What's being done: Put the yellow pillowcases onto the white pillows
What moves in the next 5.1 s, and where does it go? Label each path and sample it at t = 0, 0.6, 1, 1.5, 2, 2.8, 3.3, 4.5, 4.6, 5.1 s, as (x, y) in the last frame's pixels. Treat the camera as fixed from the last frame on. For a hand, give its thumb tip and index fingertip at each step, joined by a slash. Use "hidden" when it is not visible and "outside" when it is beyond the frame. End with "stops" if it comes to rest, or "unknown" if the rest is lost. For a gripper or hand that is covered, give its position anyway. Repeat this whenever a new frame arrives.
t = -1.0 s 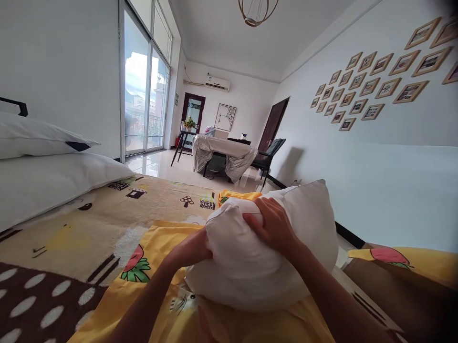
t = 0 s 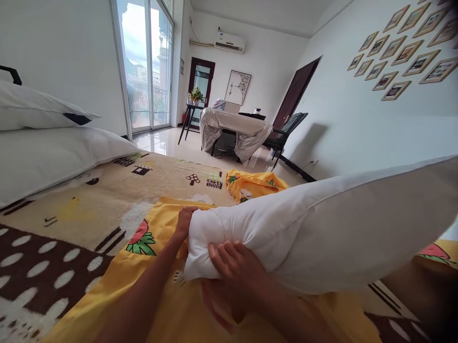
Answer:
white pillow: (318, 233) (302, 224) (296, 222) (311, 227) (322, 225) (415, 267) (357, 289) (361, 296) (362, 296) (364, 306)
yellow rabbit-print pillowcase: (197, 295) (197, 295) (205, 291) hidden hidden outside stops
left hand: (202, 213)/(201, 220) (203, 237)/(202, 234) (212, 224)/(210, 218) unknown
right hand: (227, 306)/(209, 248) (234, 241)/(220, 212) (230, 236)/(223, 203) (225, 245)/(225, 212) (245, 221)/(232, 204) (286, 205)/(274, 204) (270, 242)/(251, 234) (253, 258)/(233, 238) (248, 263)/(233, 246) (223, 290)/(219, 273)

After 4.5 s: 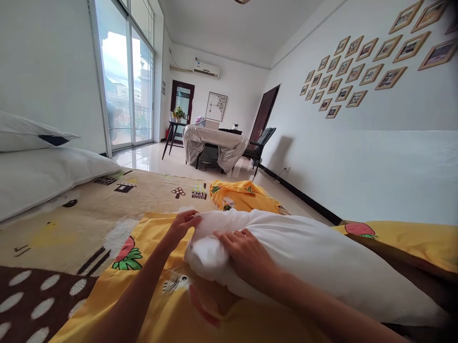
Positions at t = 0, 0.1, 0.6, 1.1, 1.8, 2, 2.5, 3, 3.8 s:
left hand: (204, 217)/(202, 220) (203, 215)/(201, 218) (207, 214)/(205, 218) (209, 214)/(206, 218) (216, 222)/(212, 224) (208, 217)/(206, 220) (223, 224)/(220, 228) (211, 217)/(206, 221) (225, 233)/(222, 237)
right hand: (231, 252)/(215, 238) (228, 257)/(215, 245) (208, 283)/(205, 270) (220, 226)/(217, 234) (221, 225)/(221, 231) (226, 221)/(223, 221) (244, 253)/(239, 259) (224, 255)/(223, 226) (218, 249)/(220, 239)

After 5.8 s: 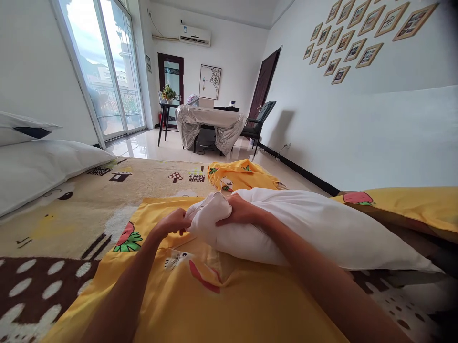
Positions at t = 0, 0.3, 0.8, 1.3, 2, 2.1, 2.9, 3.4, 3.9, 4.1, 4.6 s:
white pillow: (304, 229) (305, 231) (310, 233) (329, 241) (311, 246) (311, 244) (281, 245) (284, 253) (286, 249) (290, 248) (322, 267)
yellow rabbit-print pillowcase: (208, 280) (208, 280) (208, 280) (208, 280) (208, 280) (208, 280) (194, 290) (183, 312) (189, 286) (190, 286) (201, 304)
left hand: (190, 227)/(187, 229) (189, 222)/(189, 223) (208, 215)/(216, 208) (226, 246)/(233, 252) (196, 236)/(202, 228) (194, 229)/(200, 226) (195, 219)/(196, 219) (207, 216)/(205, 215) (186, 216)/(190, 216) (188, 219)/(191, 219) (197, 218)/(198, 224)
right hand: (216, 225)/(218, 216) (216, 226)/(218, 218) (242, 201)/(250, 203) (242, 210)/(251, 210) (224, 222)/(227, 223) (227, 213)/(230, 214) (199, 234)/(204, 233) (195, 267)/(197, 268) (198, 233)/(200, 231) (197, 236)/(197, 231) (198, 247)/(193, 240)

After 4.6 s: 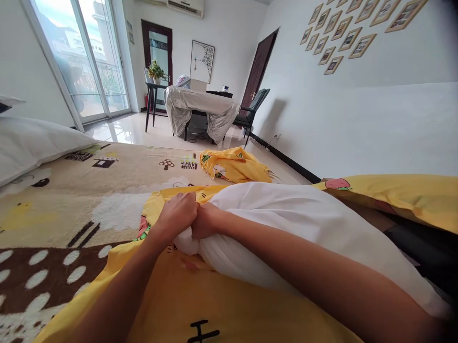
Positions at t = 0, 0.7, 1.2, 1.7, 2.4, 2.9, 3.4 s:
white pillow: (308, 243) (310, 243) (309, 248) (315, 251) (327, 254) (329, 237) (330, 265)
yellow rabbit-print pillowcase: (200, 281) (229, 315) (208, 312) outside (229, 332) (259, 341) outside
left hand: (192, 204)/(193, 210) (186, 257)/(195, 247) (202, 265)/(200, 258) (200, 228)/(194, 236) (204, 219)/(196, 229) (222, 265)/(210, 273) (206, 218)/(196, 226)
right hand: (193, 231)/(188, 225) (198, 221)/(185, 211) (199, 221)/(184, 210) (192, 232)/(188, 222) (242, 260)/(227, 228) (244, 221)/(224, 209) (251, 268)/(230, 253)

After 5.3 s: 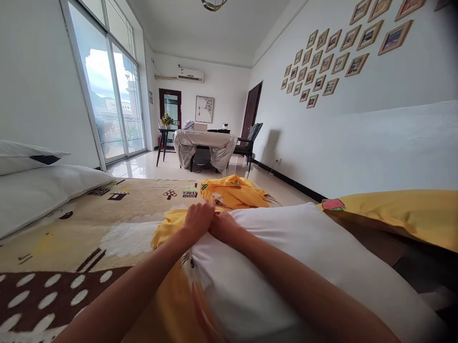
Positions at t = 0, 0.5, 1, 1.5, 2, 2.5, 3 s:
white pillow: (297, 272) (291, 266) (303, 262) (307, 271) (313, 282) (329, 289) (330, 299)
yellow rabbit-print pillowcase: (172, 291) (166, 287) (172, 291) (163, 280) (156, 282) (188, 296) (188, 317)
left hand: (205, 212)/(211, 209) (204, 221)/(208, 214) (217, 201)/(217, 205) (209, 241)/(213, 240) (209, 303)/(211, 310) (266, 326)/(255, 317) outside
right hand: (205, 229)/(204, 222) (227, 228)/(227, 217) (217, 227)/(213, 225) unknown

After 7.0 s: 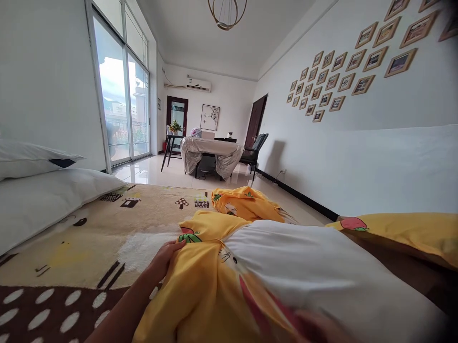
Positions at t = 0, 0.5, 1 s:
left hand: (190, 243)/(190, 247) (192, 244)/(185, 257) (185, 235)/(185, 248)

